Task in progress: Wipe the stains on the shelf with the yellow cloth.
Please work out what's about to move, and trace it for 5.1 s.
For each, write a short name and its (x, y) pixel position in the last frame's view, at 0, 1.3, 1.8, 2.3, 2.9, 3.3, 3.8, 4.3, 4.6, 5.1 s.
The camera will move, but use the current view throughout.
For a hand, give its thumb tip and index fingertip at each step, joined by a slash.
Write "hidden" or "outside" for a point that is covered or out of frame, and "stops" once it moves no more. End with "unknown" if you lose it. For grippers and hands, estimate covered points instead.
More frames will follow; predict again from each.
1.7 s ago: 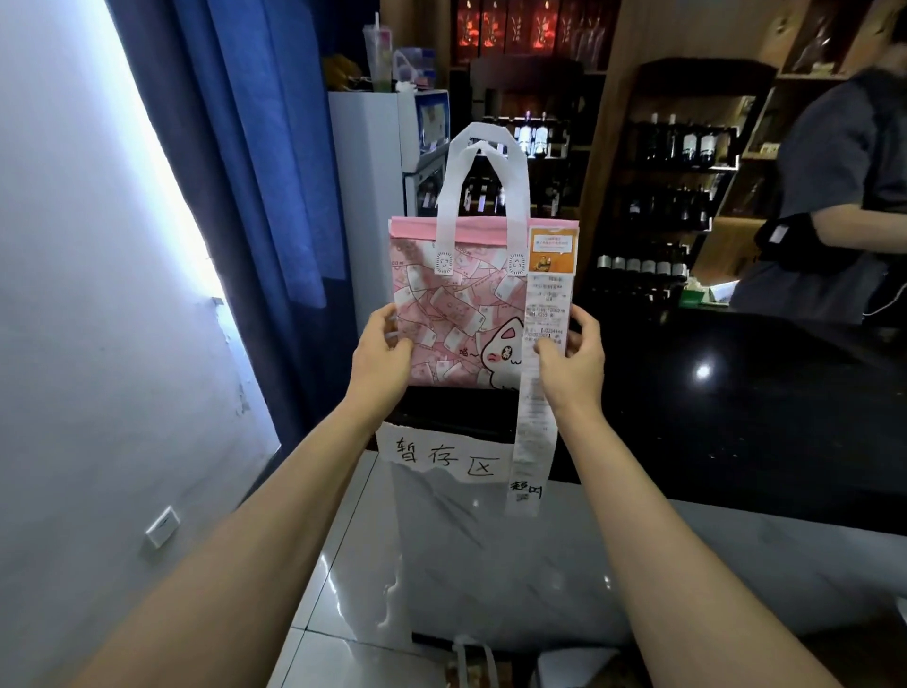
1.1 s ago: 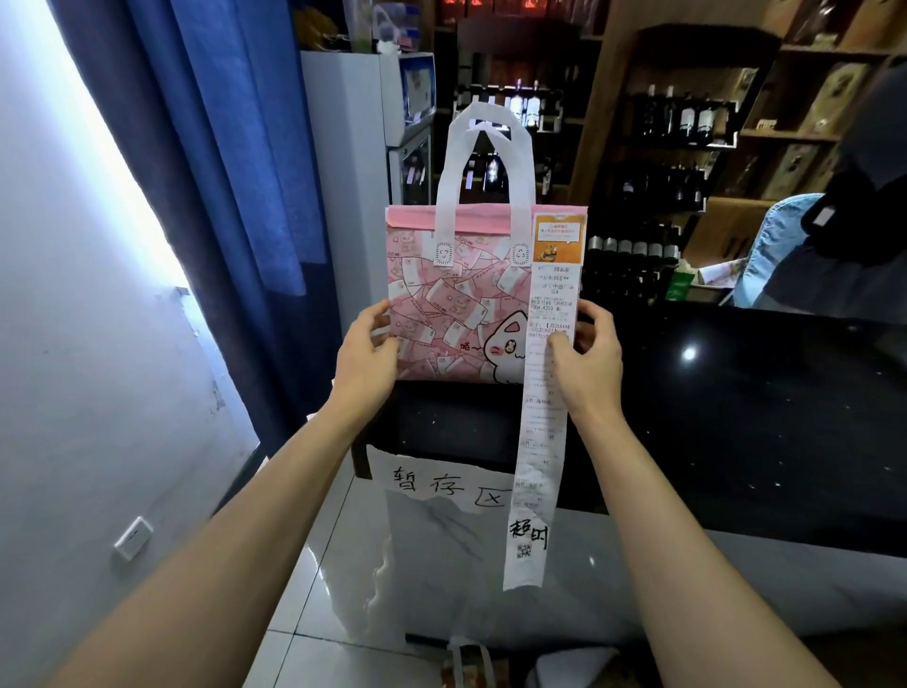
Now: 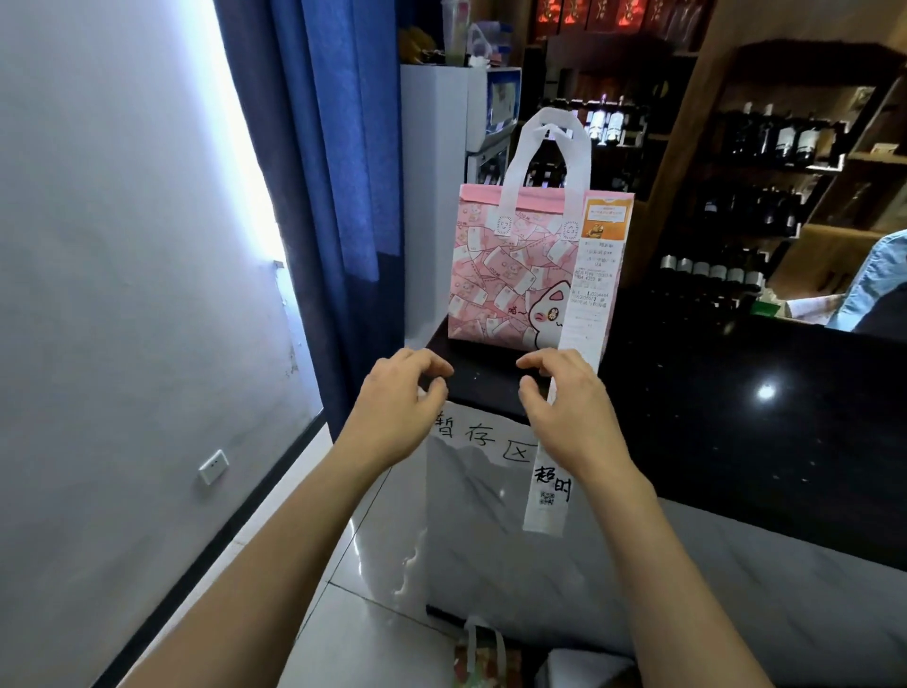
left hand: (438, 376)/(453, 372) outside outside unknown
right hand: (525, 378)/(518, 363) outside outside unknown

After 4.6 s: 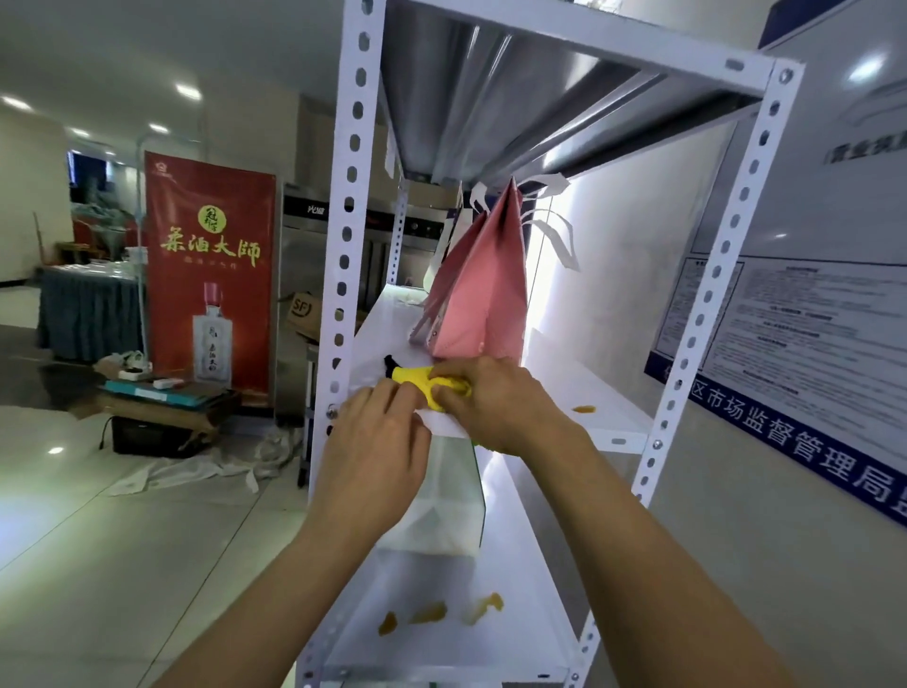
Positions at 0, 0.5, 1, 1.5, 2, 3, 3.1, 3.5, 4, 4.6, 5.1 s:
yellow cloth with black trim: (437, 387) (541, 421) (588, 413) (572, 410) (577, 412) (574, 415) (571, 417) (488, 407) (430, 405) (541, 447) (574, 426)
left hand: (410, 424)/(419, 416) (413, 432)/(419, 416) (444, 426)/(456, 408) (437, 437)/(451, 412) (428, 441)/(447, 409) (424, 446)/(445, 409) (420, 444)/(441, 408) (387, 438)/(402, 413) (377, 455)/(391, 422) (394, 466)/(401, 428) (404, 501)/(416, 454)
right hand: (434, 384)/(429, 368) (518, 382)/(509, 392) (575, 386)/(585, 404) (580, 408)/(560, 401) (579, 399)/(556, 392) (573, 401)/(552, 396) (573, 414)/(549, 403) (483, 405)/(451, 393) (429, 389)/(397, 390) (538, 418)/(526, 416) (589, 453)/(578, 433)

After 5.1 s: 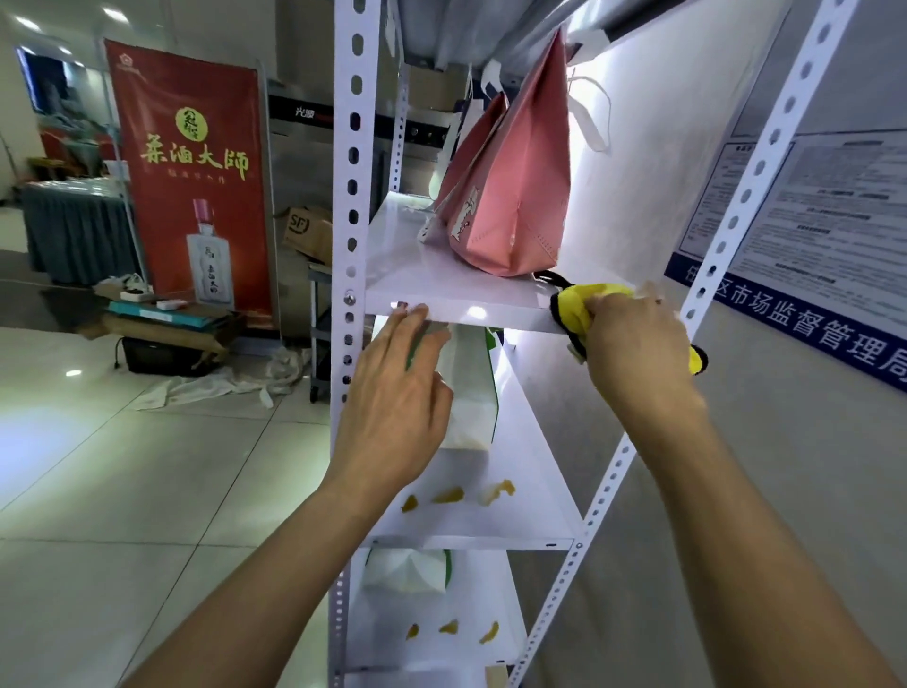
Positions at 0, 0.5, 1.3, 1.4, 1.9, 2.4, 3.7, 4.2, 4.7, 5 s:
yellow cloth with black trim: (598, 315) (552, 429) (509, 480) (495, 479) (406, 490) (400, 495) (384, 486) (491, 494) (397, 482) (395, 479)
left hand: (429, 381)/(440, 337) (433, 479)/(443, 440) (382, 571)/(388, 533) (382, 568)/(386, 530) (367, 585)/(382, 539) (365, 590)/(377, 539) (355, 590)/(375, 562) (354, 591)/(375, 564) (358, 596)/(375, 570) (380, 564)/(386, 540)
right hand: (615, 336)/(603, 319) (567, 447)/(556, 408) (512, 497)/(506, 477) (493, 497)/(486, 478) (412, 506)/(399, 490) (410, 513)/(393, 496) (382, 501)/(370, 483) (498, 508)/(496, 496) (406, 492)/(390, 483) (406, 492)/(389, 486)

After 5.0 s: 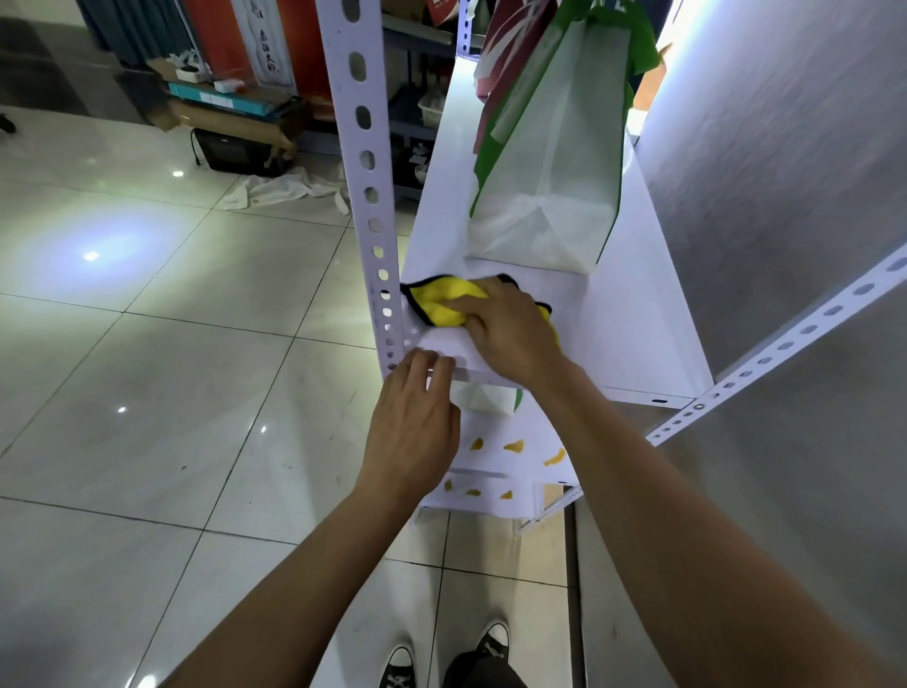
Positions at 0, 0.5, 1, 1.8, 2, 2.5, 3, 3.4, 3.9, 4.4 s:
yellow cloth with black trim: (459, 302) (517, 328) (588, 346) (567, 477) (548, 476) (512, 441) (462, 444) (467, 441) (559, 449) (541, 450)
left hand: (433, 403)/(444, 374) (439, 414)/(451, 373) (442, 419)/(453, 370) (451, 514)/(461, 463) (451, 532)/(458, 487) (447, 501)/(449, 462) (437, 501)/(441, 476) (436, 502)/(437, 477) (442, 501)/(439, 477) (456, 495)/(453, 467)
right hand: (472, 320)/(451, 309) (529, 345)/(506, 331) (604, 356)/(583, 337) (576, 499)/(560, 473) (552, 490)/(540, 473) (520, 454)/(509, 438) (468, 459)/(454, 443) (475, 458)/(464, 443) (557, 457)/(557, 436) (536, 460)/(538, 438)

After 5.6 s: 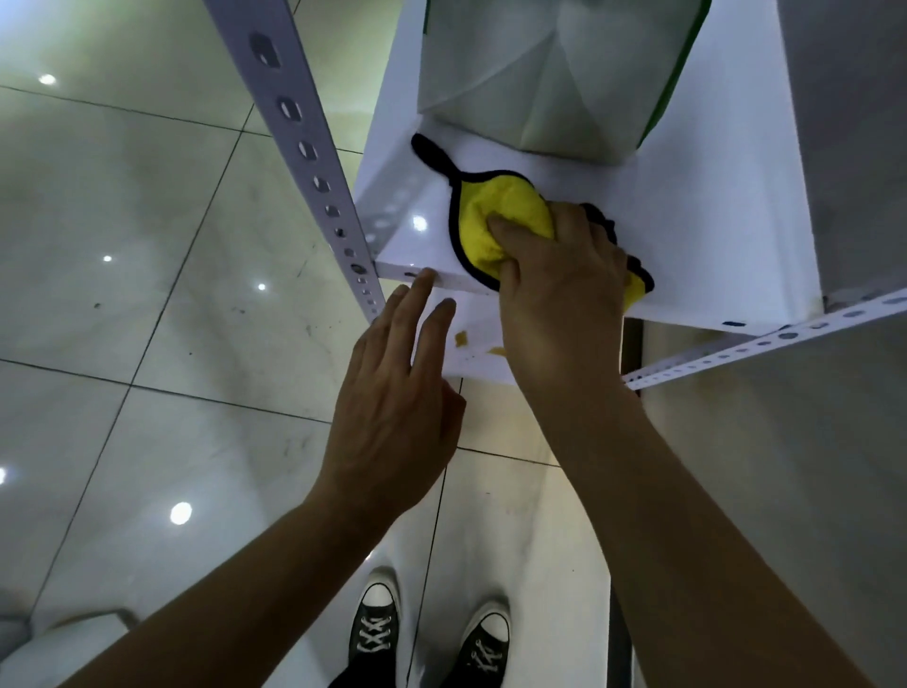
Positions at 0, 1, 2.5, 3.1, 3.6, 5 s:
yellow cloth with black trim: (522, 233) (580, 431) (511, 329) (573, 319) (501, 312) (533, 364)
left hand: (435, 394)/(438, 316) (455, 464)/(461, 411) (407, 390)/(417, 373) (444, 384)/(452, 368) (427, 389)/(438, 370) (451, 393)/(459, 372)
right hand: (509, 261)/(509, 213) (581, 440)/(577, 402) (502, 341)/(512, 316) (568, 327)/(581, 309) (495, 324)/(504, 299) (535, 378)/(535, 354)

